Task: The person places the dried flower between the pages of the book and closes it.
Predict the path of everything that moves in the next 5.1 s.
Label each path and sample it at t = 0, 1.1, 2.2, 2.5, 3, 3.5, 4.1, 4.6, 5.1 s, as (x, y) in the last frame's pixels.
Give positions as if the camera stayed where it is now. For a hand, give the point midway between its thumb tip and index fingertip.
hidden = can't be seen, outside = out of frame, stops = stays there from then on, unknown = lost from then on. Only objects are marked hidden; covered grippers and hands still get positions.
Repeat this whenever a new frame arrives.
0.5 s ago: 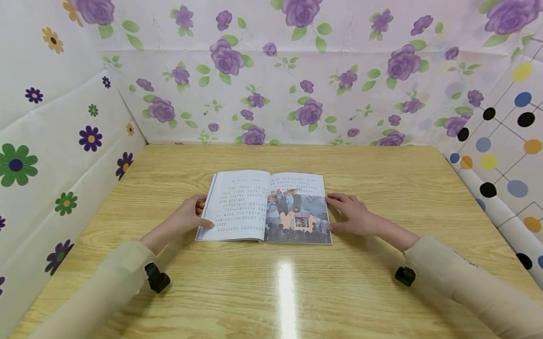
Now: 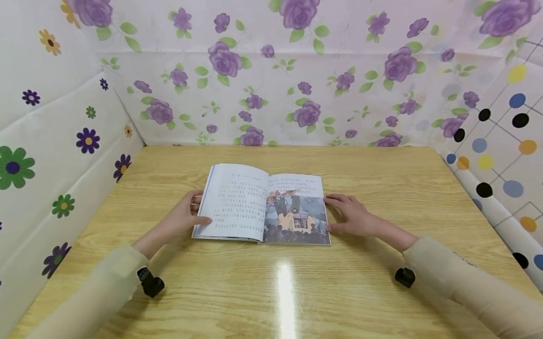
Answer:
illustrated children's book: (263, 206) (264, 201) (285, 202) (292, 204) (291, 202) (293, 205) (293, 209) stops
left hand: (207, 203) (225, 167) (258, 145) (276, 147) (299, 154) (309, 169) (312, 179) stops

